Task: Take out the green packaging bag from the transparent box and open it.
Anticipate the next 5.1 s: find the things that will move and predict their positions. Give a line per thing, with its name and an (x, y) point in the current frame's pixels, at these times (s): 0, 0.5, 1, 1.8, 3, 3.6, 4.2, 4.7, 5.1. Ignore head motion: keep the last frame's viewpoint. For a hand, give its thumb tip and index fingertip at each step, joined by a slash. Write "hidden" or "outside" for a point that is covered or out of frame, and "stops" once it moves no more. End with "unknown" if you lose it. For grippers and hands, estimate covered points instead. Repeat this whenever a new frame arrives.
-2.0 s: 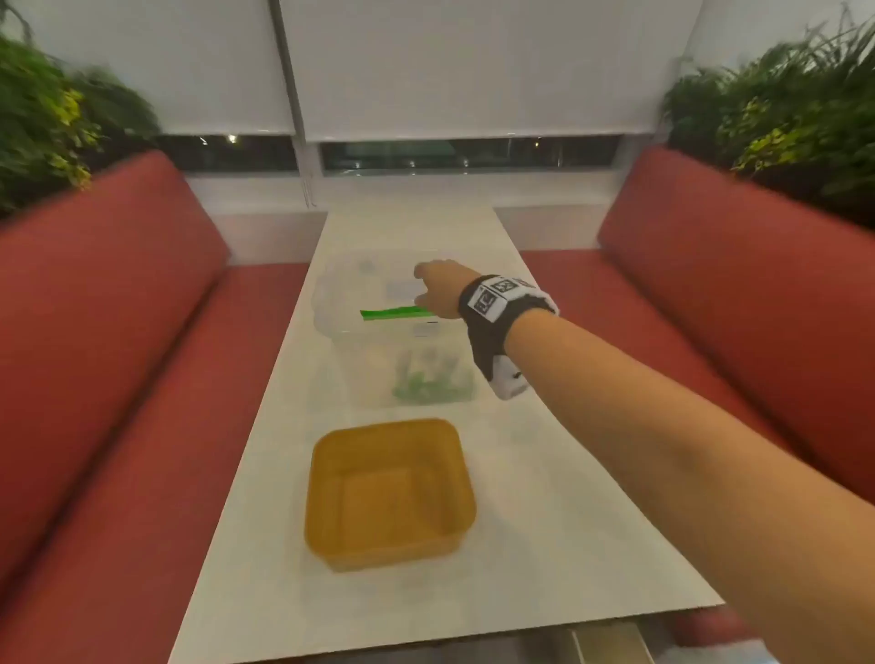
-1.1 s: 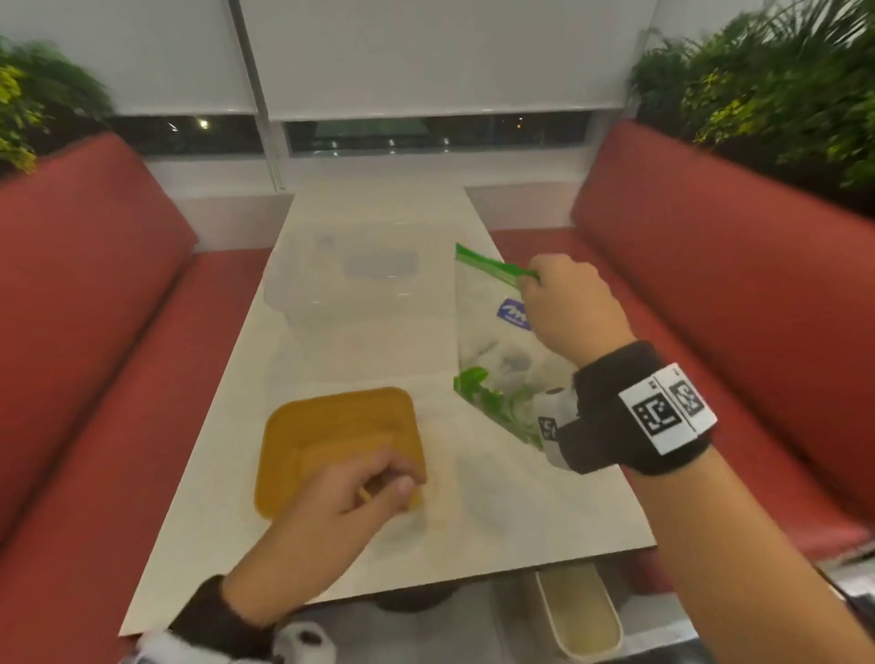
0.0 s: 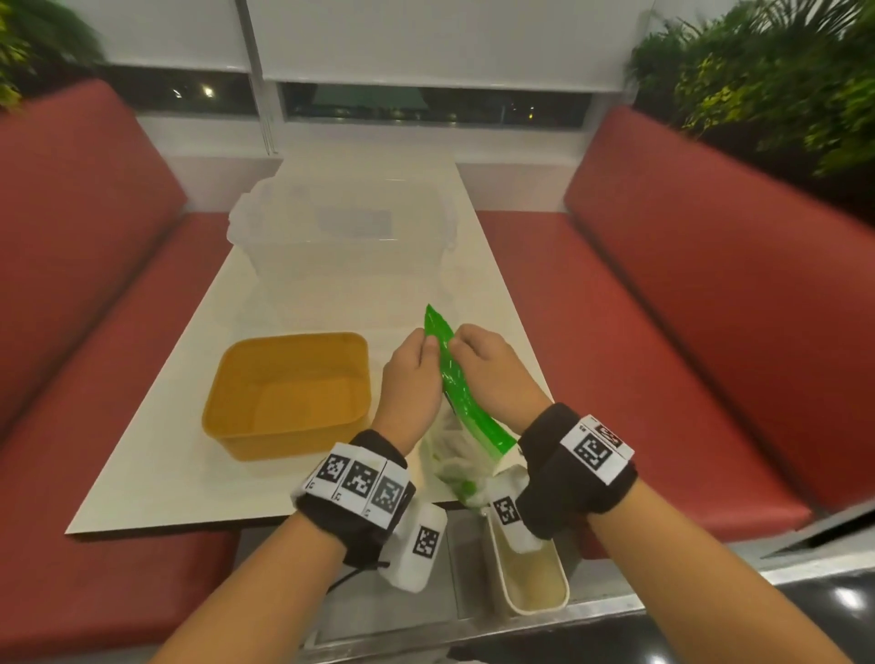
clear bag with green zip edge: (461, 424) (463, 414) (469, 383) (468, 402) (444, 371) (448, 373) (472, 375) (468, 378) (474, 390)
left hand: (431, 336)/(442, 360) (440, 329)/(451, 353) (423, 319)/(440, 319) (448, 346)/(448, 363) (418, 314)/(423, 331) (406, 344)/(418, 349) (429, 359)/(425, 358) (421, 356)/(436, 353) (427, 356)/(441, 366)
right hand: (454, 340)/(458, 364) (459, 321)/(450, 353) (488, 307)/(465, 318) (463, 355)/(475, 326) (470, 341)/(472, 353) (506, 329)/(505, 335) (521, 325)/(534, 357) (513, 365)/(516, 373) (512, 367)/(497, 365)

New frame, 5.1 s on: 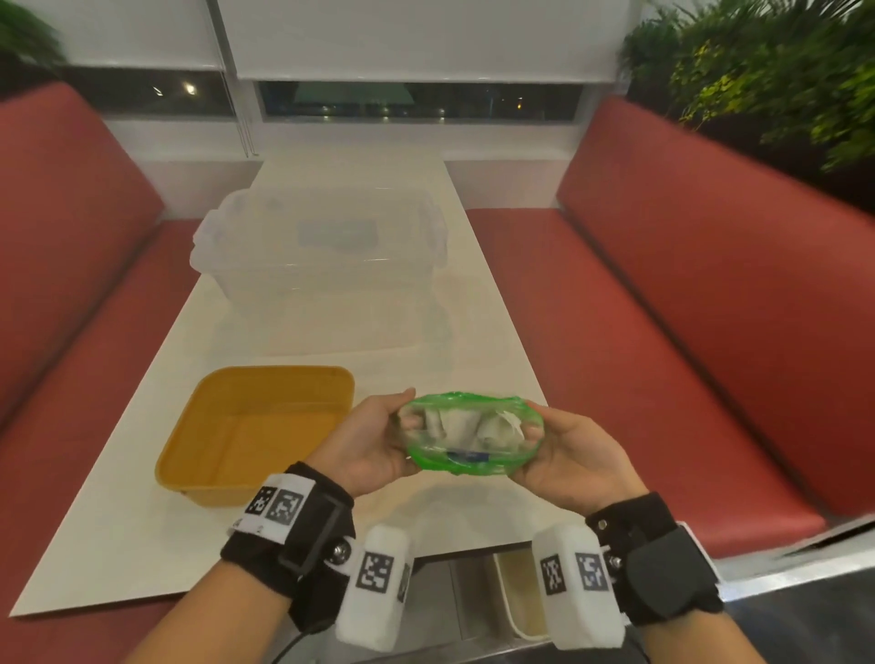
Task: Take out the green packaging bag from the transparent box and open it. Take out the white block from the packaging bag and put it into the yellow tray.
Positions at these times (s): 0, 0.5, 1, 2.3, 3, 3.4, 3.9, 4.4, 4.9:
clear bag with green zip edge: (470, 434) (471, 434) (473, 467) (450, 444) (400, 447) stops
bunch of white blocks: (472, 430) (469, 418) (469, 452) (451, 435) (366, 372) (338, 399) (357, 399) (345, 397) (336, 404)
left hand: (416, 394)/(432, 406) (417, 431)/(428, 426) (438, 472)/(439, 427) (434, 435)/(432, 390) (384, 399)/(405, 388) (352, 364)/(384, 387) (378, 374)/(403, 380) (348, 355)/(384, 373) (354, 406)/(383, 391)
right hand: (512, 410)/(495, 402) (511, 404)/(520, 387) (505, 455)/(501, 447) (482, 412)/(505, 429) (425, 373)/(423, 371) (461, 426)/(458, 422) (371, 373)/(369, 365) (373, 391)/(359, 387) (427, 406)/(405, 381)

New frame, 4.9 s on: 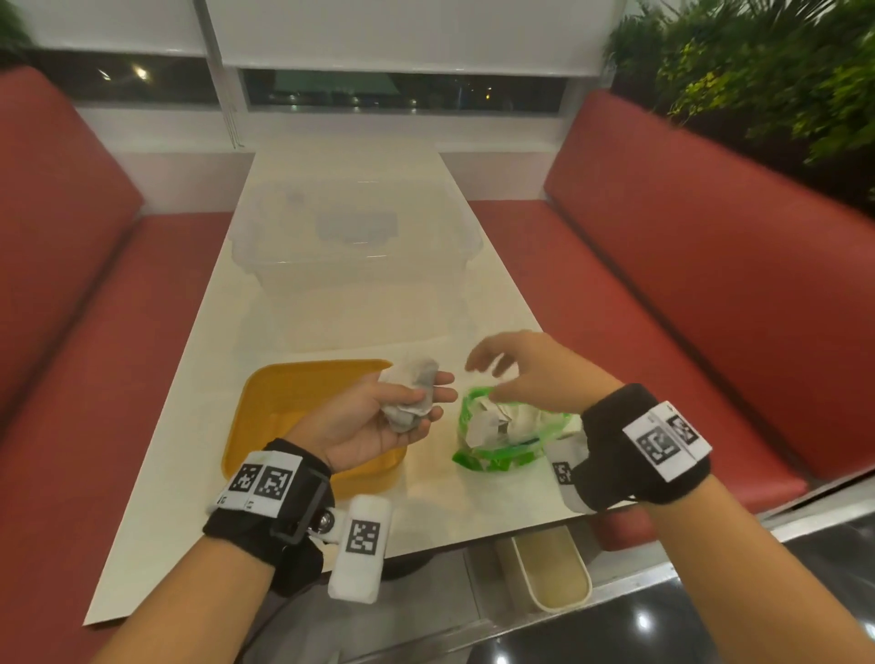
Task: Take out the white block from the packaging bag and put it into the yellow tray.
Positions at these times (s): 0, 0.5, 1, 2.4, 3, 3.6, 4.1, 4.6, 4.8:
bunch of white blocks: (409, 394) (428, 395) (410, 397) (366, 398) (264, 409) (254, 403) (266, 395) stops
small white block: hidden hidden hidden hidden hidden (322, 361) (349, 346) (277, 361) (277, 363)
left hand: (429, 395)/(451, 380) (421, 344)/(463, 371) (427, 374)/(445, 369) (363, 363)/(402, 375) (287, 386)/(305, 384) (278, 364)/(290, 373) (275, 373)/(297, 361) (276, 359)/(294, 368) (274, 351)/(300, 365)
right hand: (491, 393)/(467, 370) (436, 382)/(444, 377) (497, 424)/(508, 421) (375, 371)/(377, 372) (291, 368)/(293, 366) (324, 348)/(336, 360) (366, 331)/(358, 326) (284, 390)/(276, 376) (296, 384)/(290, 381)

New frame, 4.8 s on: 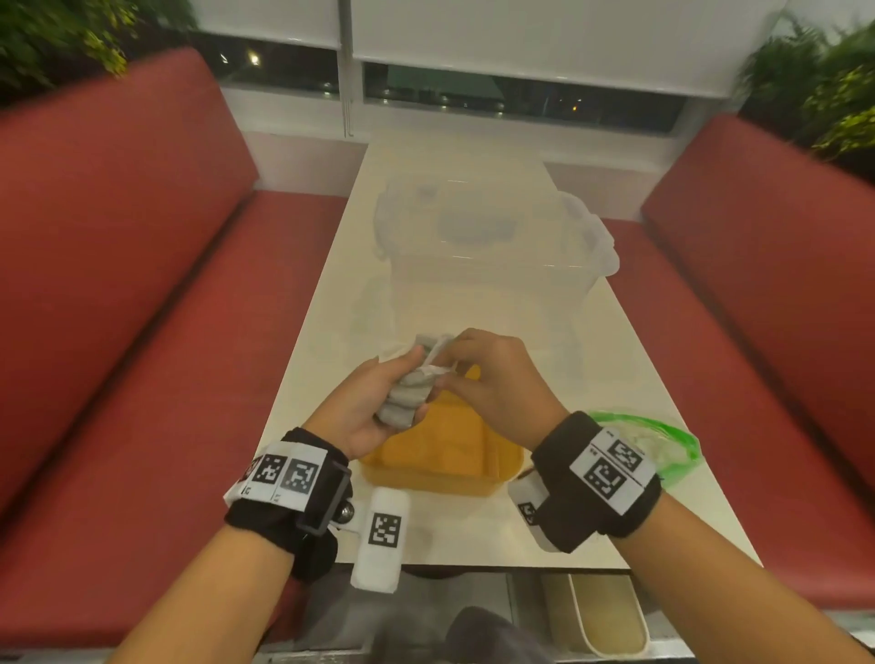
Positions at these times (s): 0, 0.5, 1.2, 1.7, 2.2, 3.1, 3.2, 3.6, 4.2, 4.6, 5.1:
bunch of white blocks: (407, 387) (389, 355) (374, 373) (374, 375) (337, 415) (353, 432) (353, 431) (309, 404) (388, 377) (386, 375) (378, 376)
small white block: (435, 355) (448, 362) (406, 369) (411, 372) (397, 382) (382, 382) (383, 382) (381, 365) stops
small white block: hidden hidden hidden hidden hidden hidden hidden hidden (436, 352) (445, 374) (414, 360)
left hand: (423, 341)/(443, 358) (422, 349)/(424, 331) (400, 368)/(377, 379) (407, 377)/(403, 382) (371, 424)/(348, 417) (378, 438)/(362, 431) (378, 439)/(363, 432) (326, 369)/(345, 382) (418, 364)/(429, 356) (399, 355)/(418, 349) (399, 332)/(417, 341)
right hand: (439, 377)/(433, 373) (460, 348)/(456, 336) (475, 297)/(477, 304) (421, 345)/(417, 342) (408, 370)/(404, 366) (408, 362)/(409, 364) (407, 364)/(413, 363) (423, 349)/(430, 360) (442, 336)/(442, 334) (450, 348)/(446, 349) (425, 336)/(431, 348)

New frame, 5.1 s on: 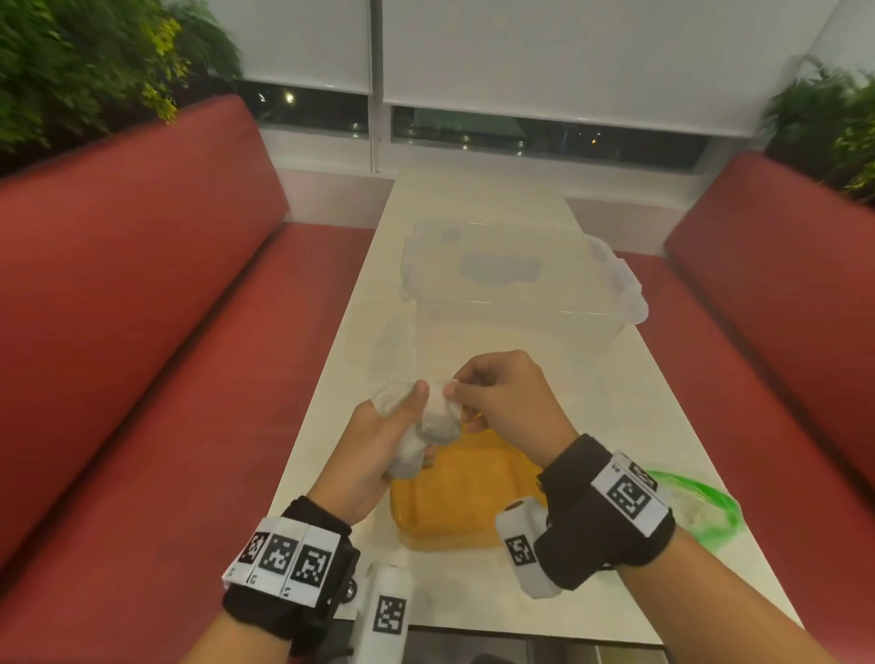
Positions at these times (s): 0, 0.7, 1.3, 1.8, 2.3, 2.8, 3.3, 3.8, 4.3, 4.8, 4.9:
yellow plastic tray: (468, 485) (468, 485) (468, 485) (468, 485) (468, 485) (468, 485) (468, 485) (466, 463) (471, 463) (483, 479) (476, 490)
bunch of white blocks: (402, 427) (325, 441) (335, 470) (354, 471) (354, 474) (360, 473) (360, 474) (345, 477) (384, 420) (401, 418) (408, 414)
small white block: (439, 413) (438, 448) (420, 460) (417, 459) (410, 461) (409, 445) (410, 444) (420, 461) stops
left hand: (425, 384)/(442, 391) (359, 420)/(352, 412) (371, 450)/(362, 444) (390, 472)/(385, 460) (390, 484)/(385, 470) (395, 480)/(389, 468) (393, 483)/(390, 469) (376, 458)/(374, 449) (390, 411)/(412, 394) (412, 404)/(432, 390) (422, 399)/(441, 385)
right hand: (449, 386)/(456, 398) (452, 441)/(451, 435) (442, 430)/(441, 433) (415, 436)/(425, 433) (438, 424)/(433, 428) (429, 471)/(414, 476) (419, 422)/(420, 423) (428, 416)/(428, 418) (451, 480)/(456, 472) (479, 555)/(472, 534) (471, 509)/(466, 486)

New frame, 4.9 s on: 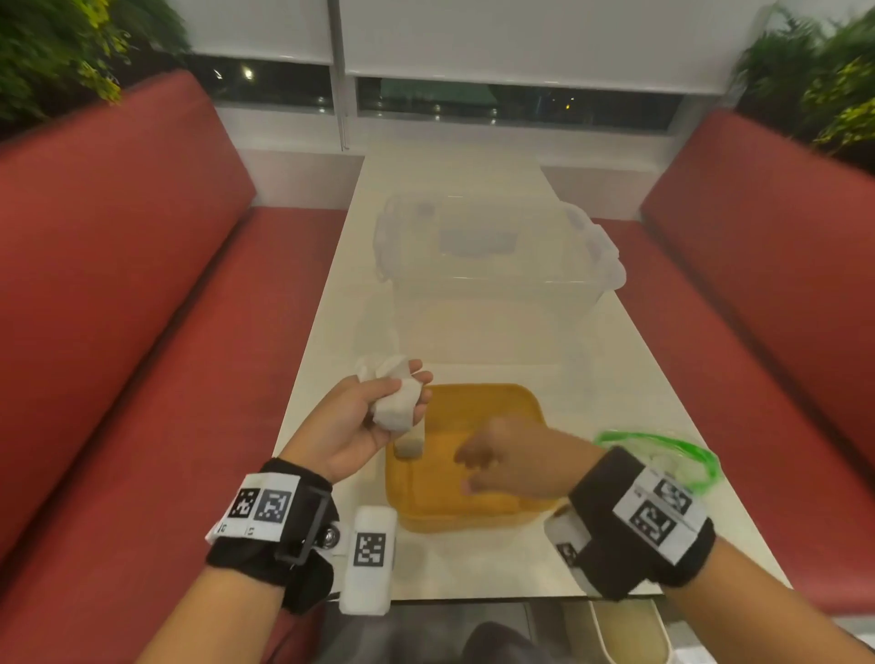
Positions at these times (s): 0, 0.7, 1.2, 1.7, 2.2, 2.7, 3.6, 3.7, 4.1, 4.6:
bunch of white blocks: (391, 396) (411, 394) (401, 396) (403, 401) (403, 394) (333, 414) (350, 436) (361, 430) (411, 416) (425, 414)
small white block: hidden (431, 403) (448, 407) (449, 414) (440, 393) (457, 424) (409, 450) (412, 449) hidden hidden
small white block: hidden hidden hidden hidden hidden hidden hidden hidden (448, 417) (511, 392)
left hand: (403, 380)/(422, 364) (421, 362)/(440, 372) (417, 373)/(435, 369) (445, 406)/(445, 391) (455, 413)/(440, 383) (371, 412)/(368, 401) (365, 417)/(378, 412) (368, 412)/(385, 409) (437, 412)/(446, 407) (435, 400)/(453, 397)
right hand: (460, 484)/(454, 462) (434, 397)/(441, 377) (453, 393)/(451, 384) (443, 391)/(448, 380) (441, 382)/(455, 364) (455, 412)/(457, 412) (424, 390)/(426, 391) (430, 371)/(432, 374) (443, 393)/(444, 388) (492, 394)/(492, 376)

